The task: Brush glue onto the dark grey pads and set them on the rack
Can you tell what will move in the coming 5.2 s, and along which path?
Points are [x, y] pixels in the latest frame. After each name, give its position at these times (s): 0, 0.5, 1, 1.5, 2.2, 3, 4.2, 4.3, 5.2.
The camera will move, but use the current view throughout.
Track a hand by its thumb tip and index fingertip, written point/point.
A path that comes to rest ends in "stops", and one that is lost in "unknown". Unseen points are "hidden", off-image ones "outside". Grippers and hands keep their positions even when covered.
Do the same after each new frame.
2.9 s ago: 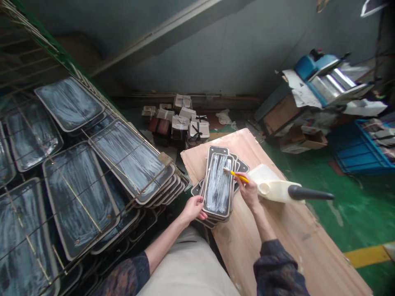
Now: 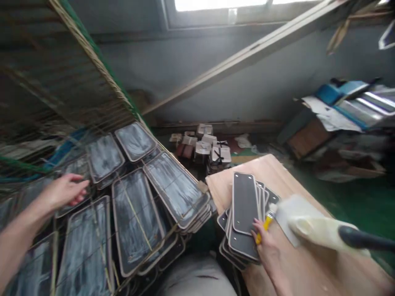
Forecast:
yellow-handled glue brush: [267, 222] [275, 215] [283, 228] [266, 206] [267, 247] [254, 201] [261, 247] [264, 241] [262, 209]
dark grey pad: [245, 203] [249, 206] [254, 212] [247, 220] stops
right hand: [255, 233]/[254, 226] [267, 226]/[261, 219] [278, 241]/[268, 230] [264, 207]/[259, 199] [266, 249]/[260, 243] [254, 202]/[249, 199] [267, 246]/[261, 245] [269, 238]/[263, 238] [261, 212]/[256, 210]

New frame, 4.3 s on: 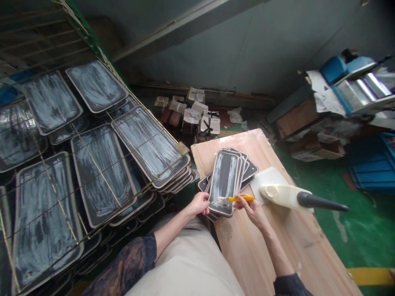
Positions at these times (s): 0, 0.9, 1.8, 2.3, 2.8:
yellow-handled glue brush: [236, 199] [240, 174] [228, 219] [244, 218] [241, 201]
right hand: [240, 197]/[236, 197] [238, 176]/[234, 174] [234, 222]/[229, 218] [248, 221]/[244, 216] [243, 205]/[239, 199]

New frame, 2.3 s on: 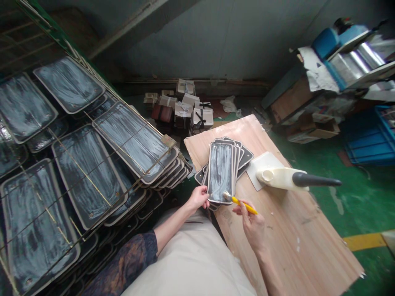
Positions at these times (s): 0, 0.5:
yellow-handled glue brush: [240, 203] [236, 187]
right hand: [244, 205]/[240, 201] [238, 191]/[234, 186]

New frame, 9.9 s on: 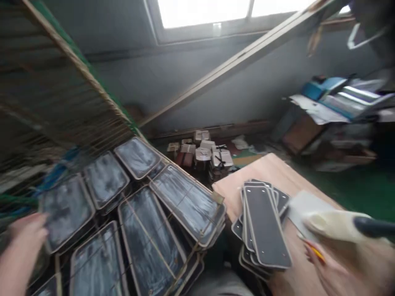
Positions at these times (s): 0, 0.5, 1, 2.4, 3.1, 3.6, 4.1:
yellow-handled glue brush: hidden [351, 247] [332, 230] [356, 255] [287, 206] [282, 218] [290, 260]

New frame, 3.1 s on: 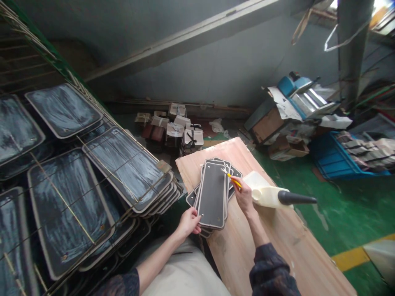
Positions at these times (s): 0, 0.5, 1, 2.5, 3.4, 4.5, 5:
yellow-handled glue brush: [233, 178] [226, 188] [222, 220] [212, 199] [221, 174] [222, 190] [218, 235]
right hand: [234, 182]/[231, 178] [227, 191]/[223, 188] [225, 222]/[220, 221] [214, 202]/[210, 201] [221, 176]/[218, 174] [222, 193]/[219, 191] [220, 239]/[216, 235]

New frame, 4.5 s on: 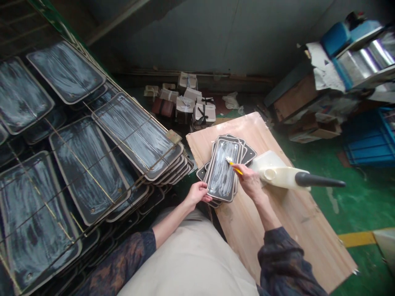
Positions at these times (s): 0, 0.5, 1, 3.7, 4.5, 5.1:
yellow-handled glue brush: [235, 167] [228, 207] [255, 190] hidden [245, 191] [247, 148]
dark grey pad: [223, 169] [224, 170] [224, 171] outside outside outside
dark grey pad: hidden hidden hidden [176, 174] [176, 174] [229, 169]
left hand: [211, 190]/[209, 188] [211, 191]/[208, 188] [213, 191]/[212, 187] outside unknown
right hand: [235, 170]/[232, 167] [231, 211]/[226, 207] [256, 196]/[255, 189] unknown

